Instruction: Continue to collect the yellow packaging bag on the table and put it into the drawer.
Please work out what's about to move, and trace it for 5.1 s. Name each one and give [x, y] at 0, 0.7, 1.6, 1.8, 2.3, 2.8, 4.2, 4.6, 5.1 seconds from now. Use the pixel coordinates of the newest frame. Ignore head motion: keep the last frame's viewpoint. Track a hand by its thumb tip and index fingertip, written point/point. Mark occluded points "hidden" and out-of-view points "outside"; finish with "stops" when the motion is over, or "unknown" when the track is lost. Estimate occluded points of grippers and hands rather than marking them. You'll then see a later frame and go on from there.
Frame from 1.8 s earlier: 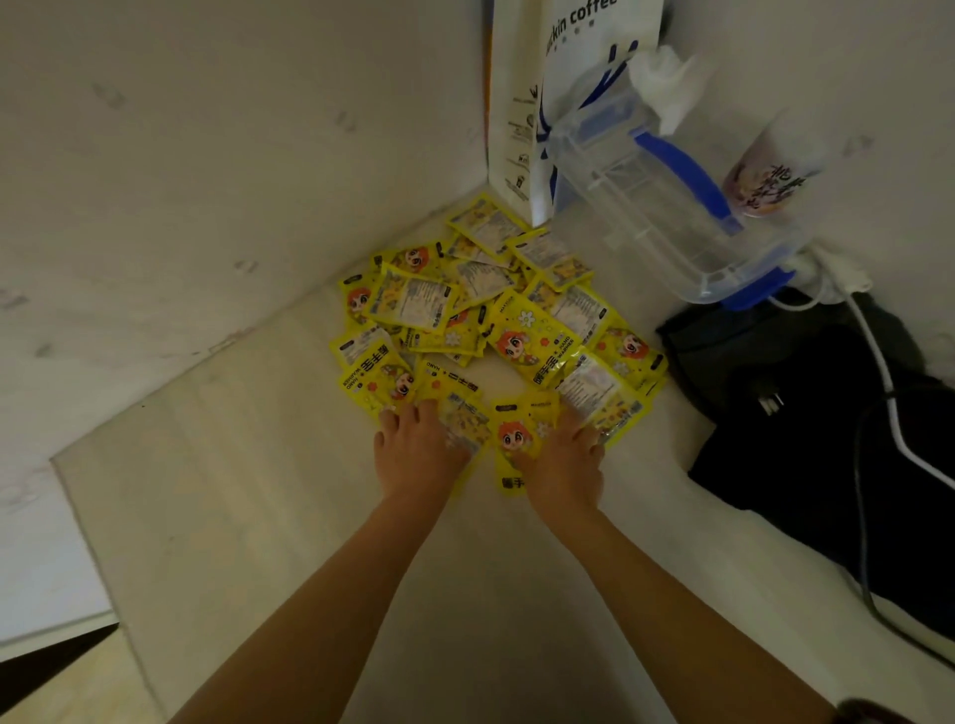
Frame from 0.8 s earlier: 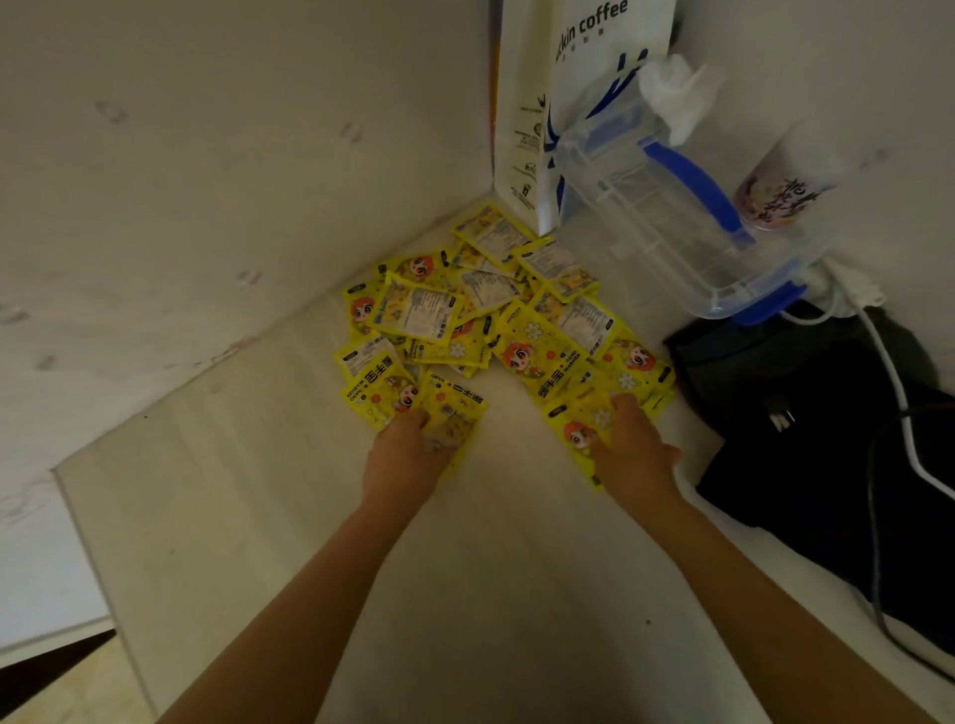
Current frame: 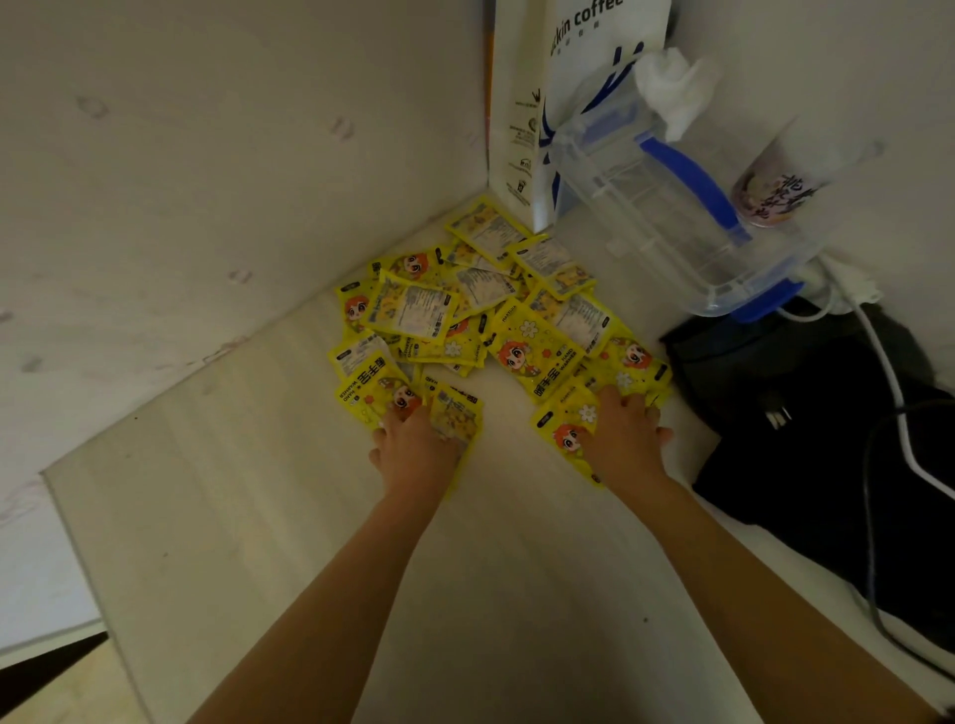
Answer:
bunch of yellow packets, label side up: [445, 430] [407, 449] [381, 439] [385, 433] [381, 431] [416, 529] outside outside outside
bunch of yellow packets, cartoon side up: [579, 433] [568, 452] [523, 360] [524, 369] [532, 399] [560, 515] outside outside outside
left hand: [460, 437]/[424, 408] [421, 463]/[398, 454] [400, 424]/[373, 421] [401, 421]/[374, 419] [405, 417]/[377, 418] [431, 526]/[415, 501] outside outside outside
right hand: [584, 431]/[603, 402] [565, 448]/[576, 419] [527, 358]/[539, 322] [535, 367]/[543, 331] [530, 397]/[543, 360] [559, 508]/[588, 488] outside outside outside

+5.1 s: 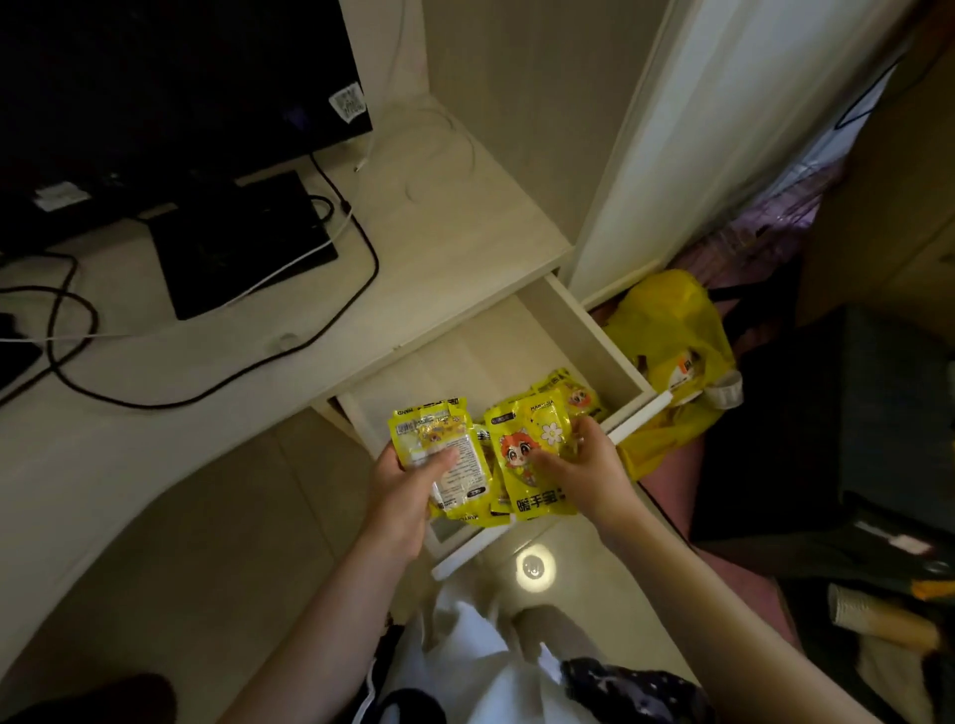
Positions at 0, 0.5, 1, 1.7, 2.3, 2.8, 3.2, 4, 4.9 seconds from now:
bunch of yellow packets, label side up: [445, 458] [475, 397] [496, 388] [485, 383] [482, 380] [482, 380] [482, 380] [482, 380] hidden
bunch of yellow packets, cartoon side up: [533, 454] [552, 370] [551, 353] [524, 353] [530, 354] [530, 354] [530, 354] hidden hidden
left hand: [460, 458]/[446, 437] [493, 390]/[472, 378] [512, 377]/[487, 376] [488, 379]/[475, 379] [475, 418]/[463, 415] [481, 514]/[473, 503] [404, 664]/[395, 646] outside outside
right hand: [529, 446]/[548, 428] [549, 364]/[558, 348] [542, 347]/[552, 340] [532, 356]/[533, 341] [558, 364]/[551, 352] [534, 414]/[522, 405] [450, 534]/[438, 518] outside outside

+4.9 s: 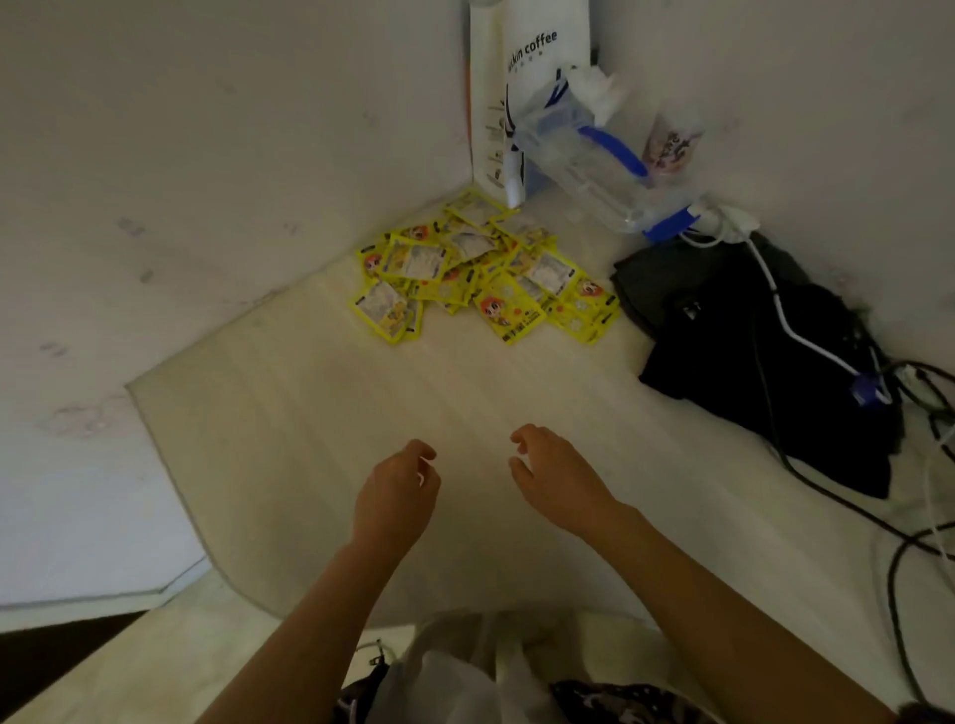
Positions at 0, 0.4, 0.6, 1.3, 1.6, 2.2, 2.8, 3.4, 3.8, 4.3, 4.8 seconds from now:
bunch of yellow packets, label side up: [382, 307] [382, 307] [382, 307] [381, 313] [377, 319] [417, 261] [417, 266] [402, 278] [435, 295] [438, 293] [439, 309]
bunch of yellow packets, cartoon side up: [506, 309] [506, 309] [506, 309] [501, 302] [505, 314] [553, 277] [548, 276] [541, 281] [561, 312] [575, 317] [568, 317]
left hand: [428, 464]/[434, 451] [383, 376]/[392, 360] [373, 343]/[389, 321] [375, 328]/[390, 303] [378, 330]/[376, 312] [420, 260]/[423, 232] [416, 265]/[416, 238] [398, 275]/[393, 261] [435, 288]/[434, 270] [440, 290]/[435, 265] [444, 309]/[446, 279]
right hand: [511, 452]/[513, 433] [487, 372]/[490, 359] [494, 333]/[502, 321] [495, 311]/[517, 282] [500, 323]/[512, 302] [532, 270]/[554, 270] [532, 273]/[555, 261] [527, 273]/[548, 248] [553, 299]/[563, 287] [563, 303]/[579, 281] [559, 306]/[574, 296]

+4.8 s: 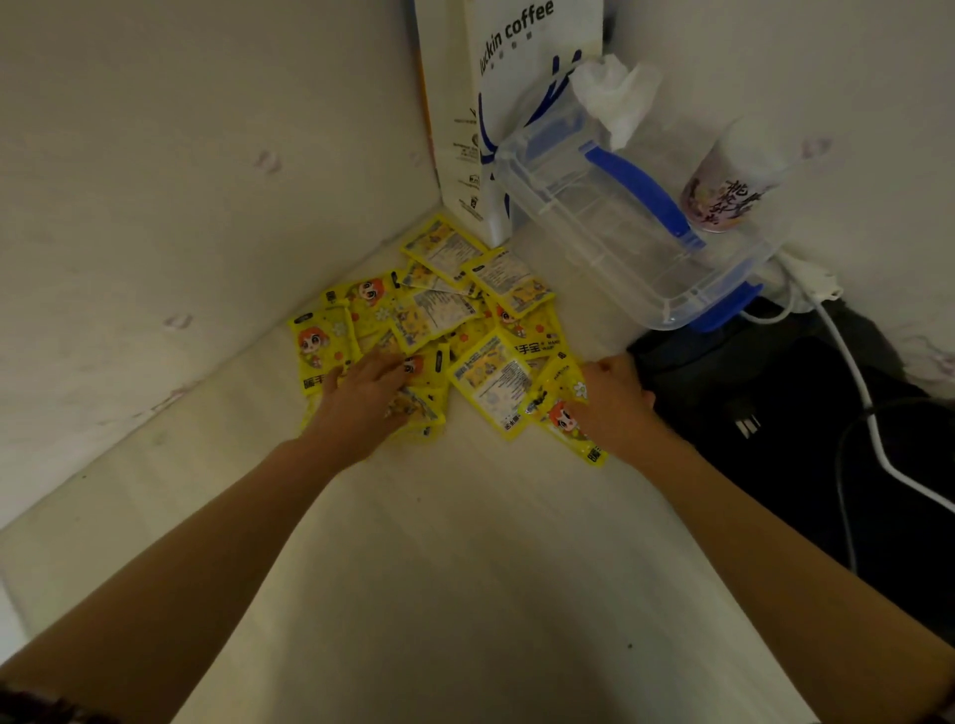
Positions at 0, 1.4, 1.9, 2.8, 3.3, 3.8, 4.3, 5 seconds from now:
bunch of yellow packets, label side up: [403, 405] [411, 572] [368, 697] outside outside outside outside outside
bunch of yellow packets, cartoon side up: [575, 415] [567, 551] [513, 723] outside outside outside outside outside
left hand: [408, 414]/[410, 366] [419, 570]/[403, 564] [376, 695]/[365, 681] outside outside outside outside outside
right hand: [563, 404]/[582, 383] [579, 539]/[588, 535] outside/[539, 718] outside outside outside outside outside

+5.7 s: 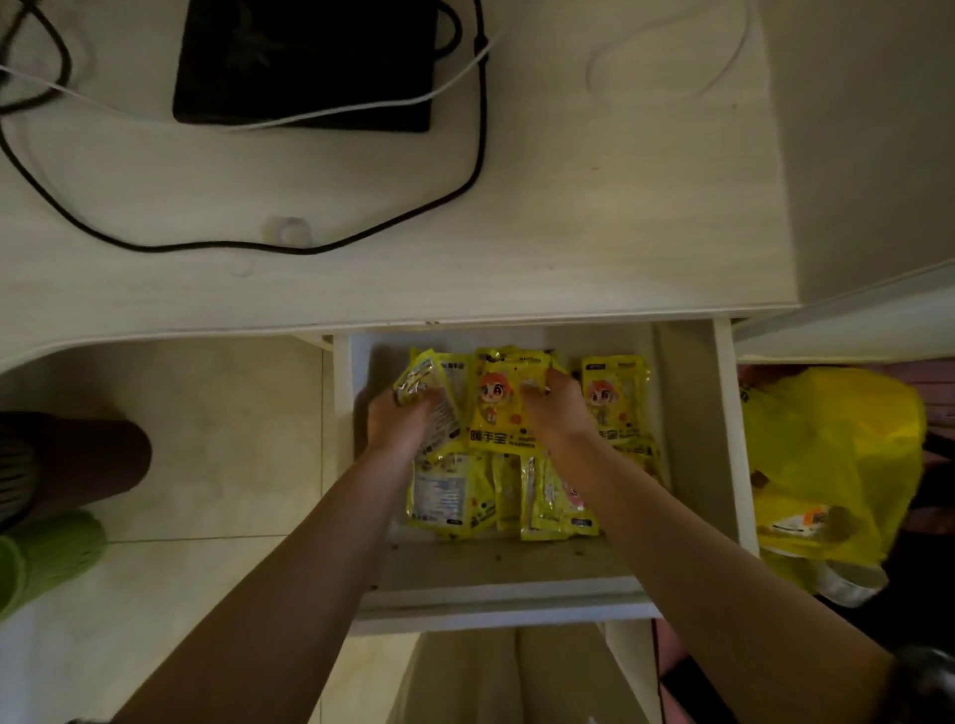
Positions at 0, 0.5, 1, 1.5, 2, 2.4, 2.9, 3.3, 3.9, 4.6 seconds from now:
bunch of yellow packets, label side up: [430, 399] [440, 409] [441, 415] [441, 415] [441, 415] [441, 415] hidden hidden hidden hidden
left hand: [442, 390]/[430, 390] [422, 410]/[408, 391] [417, 461]/[408, 445] [361, 651]/[360, 616] outside outside outside outside outside outside
right hand: [530, 385]/[542, 365] [548, 406]/[536, 375] [604, 445]/[585, 433] [473, 576]/[462, 550] outside/[222, 697] outside outside outside outside outside

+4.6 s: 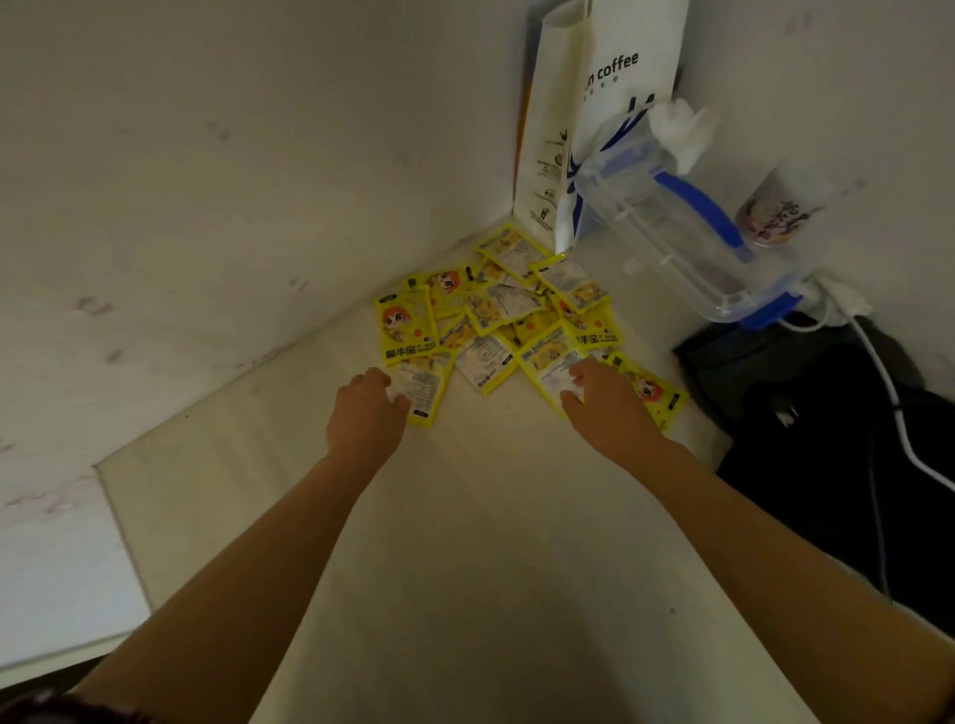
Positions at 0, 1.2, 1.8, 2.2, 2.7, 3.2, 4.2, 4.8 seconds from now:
bunch of yellow packets, label side up: [416, 388] [415, 410] [404, 320] [409, 328] [402, 331] [431, 306] [494, 325] [463, 336]
bunch of yellow packets, label side up: [557, 369] [536, 387] [614, 400] [612, 408] [593, 411] [588, 358] [569, 319] [578, 346]
left hand: [399, 392]/[384, 380] [414, 412]/[392, 406] [422, 322]/[395, 325] [420, 326]/[385, 322] [408, 330]/[390, 324] [439, 309]/[405, 280] [500, 324]/[488, 317] [472, 337]/[468, 323]
right hand: [564, 389]/[573, 369] [535, 387]/[552, 368] [617, 401]/[631, 381] [614, 406]/[626, 379] [603, 407]/[603, 385] [579, 354]/[592, 325] [568, 311]/[584, 310] [575, 336]/[595, 329]

